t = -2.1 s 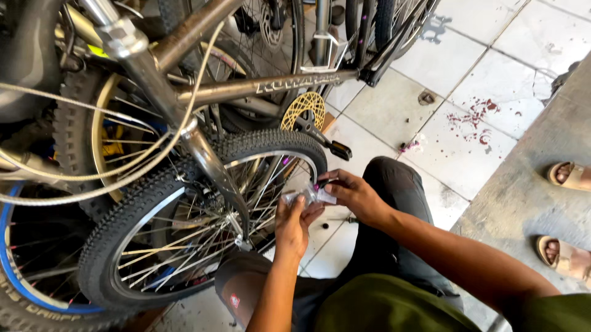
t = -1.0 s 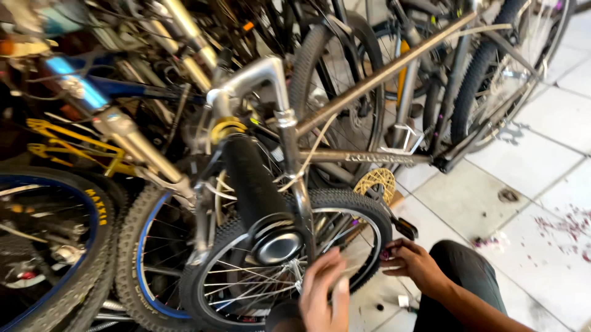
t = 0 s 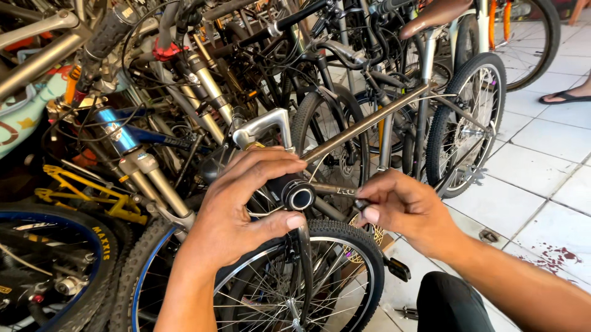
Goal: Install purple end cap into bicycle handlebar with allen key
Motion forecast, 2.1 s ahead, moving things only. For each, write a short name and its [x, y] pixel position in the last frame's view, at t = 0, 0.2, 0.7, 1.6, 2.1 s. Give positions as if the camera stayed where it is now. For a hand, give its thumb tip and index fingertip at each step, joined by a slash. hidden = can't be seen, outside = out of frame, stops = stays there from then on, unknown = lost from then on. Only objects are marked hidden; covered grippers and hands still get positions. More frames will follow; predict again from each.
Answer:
purple end cap: [362, 206] [357, 204] [324, 209] [312, 205] [304, 199]
left hand: [302, 217]/[302, 168] [304, 219]/[306, 170] [264, 133]/[287, 136] [275, 126]/[287, 133] [265, 129]/[276, 126]
right hand: [368, 217]/[361, 198] [354, 215]/[339, 197] [312, 212]/[312, 196] [322, 207]/[314, 192] [314, 194]/[310, 180]

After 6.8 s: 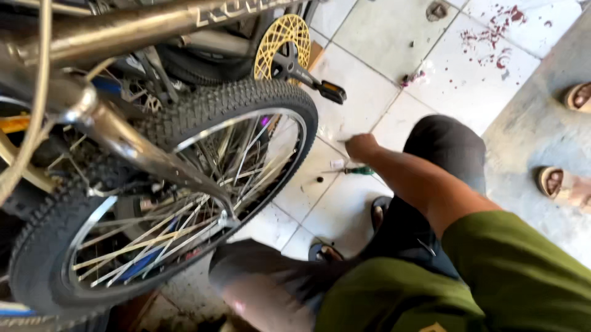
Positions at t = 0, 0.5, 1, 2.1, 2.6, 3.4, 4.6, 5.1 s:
right hand: [352, 152]/[353, 152] [353, 151]/[352, 149] [337, 201]/[337, 200] unknown

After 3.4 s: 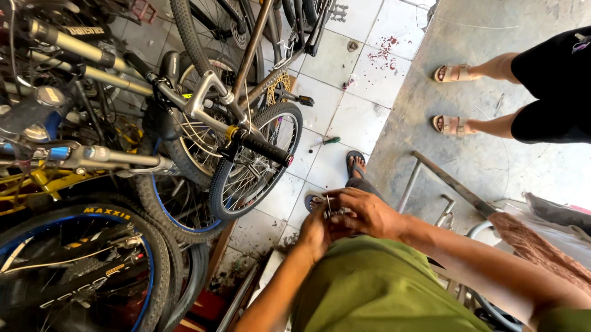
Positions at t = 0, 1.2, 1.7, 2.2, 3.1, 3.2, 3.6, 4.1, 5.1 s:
purple end cap: [290, 160] [290, 160] hidden hidden [298, 179] [295, 179] [275, 186] [280, 188] [288, 186]
folding allen key set: [332, 210] [302, 159] [300, 160] [300, 160] [317, 181] [313, 183] [302, 195] [293, 202] [309, 191]
left hand: [327, 203]/[338, 205] [286, 166]/[288, 140] [287, 165]/[288, 141] [287, 165]/[287, 142] [288, 175]/[292, 171] [285, 175]/[287, 168] [262, 180]/[267, 177] [263, 182]/[268, 181] [277, 179]/[274, 174]
right hand: [330, 221]/[329, 211] [285, 162]/[293, 158] [287, 163]/[294, 158] [290, 161]/[294, 157] [305, 186]/[308, 178] [302, 188]/[307, 180] [294, 203]/[291, 186] [286, 209]/[286, 198] [300, 197]/[302, 184]

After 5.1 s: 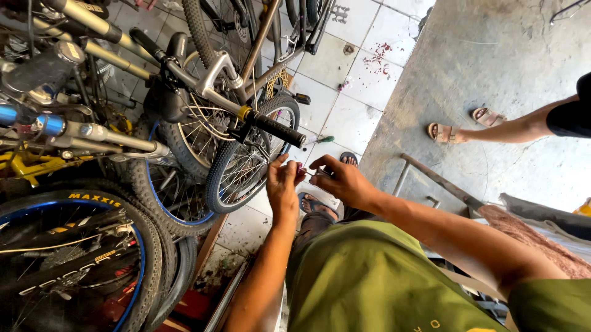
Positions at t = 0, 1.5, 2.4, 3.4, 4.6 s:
purple end cap: [299, 170] [307, 147] hidden hidden [305, 144]
folding allen key set: [321, 174] [323, 152] [317, 155] [320, 152] [320, 151]
left hand: [290, 161]/[286, 157] [305, 153]/[297, 145] [305, 150]/[310, 141] [306, 144]/[306, 141] [301, 150]/[307, 130]
right hand: [313, 179]/[314, 167] [317, 153]/[313, 148] [308, 164]/[311, 146] [316, 156]/[319, 153] [311, 154]/[315, 152]

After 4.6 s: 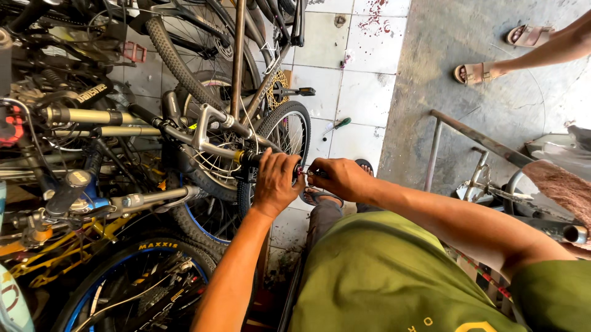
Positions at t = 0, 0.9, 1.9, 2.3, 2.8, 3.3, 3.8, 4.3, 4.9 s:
folding allen key set: [317, 172] [318, 173] [321, 171] [321, 167] [321, 173] [328, 178] [325, 168] [325, 171] [320, 174]
right hand: [309, 180]/[313, 173] [310, 181]/[315, 172] [312, 190]/[317, 170] [317, 177]/[325, 171] [312, 179]/[320, 176] [311, 167]/[318, 172] [319, 185]/[323, 167] [320, 185]/[320, 164] [312, 173]/[320, 173]

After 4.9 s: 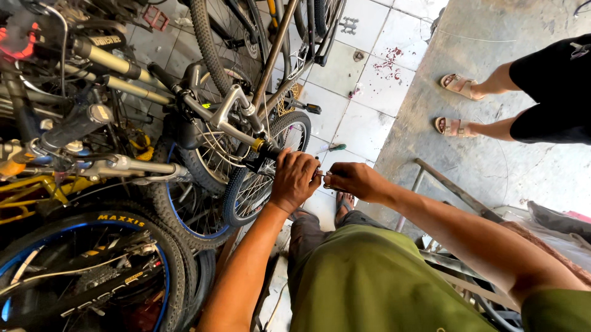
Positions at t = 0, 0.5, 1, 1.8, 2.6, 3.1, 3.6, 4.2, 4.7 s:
right hand: [326, 177]/[331, 180] [324, 171]/[327, 180] [323, 193]/[329, 174] [327, 198]/[332, 184] [325, 192]/[328, 177] [322, 181]/[326, 178] [327, 188]/[330, 187] [324, 179]/[324, 179] [322, 184]/[323, 177]

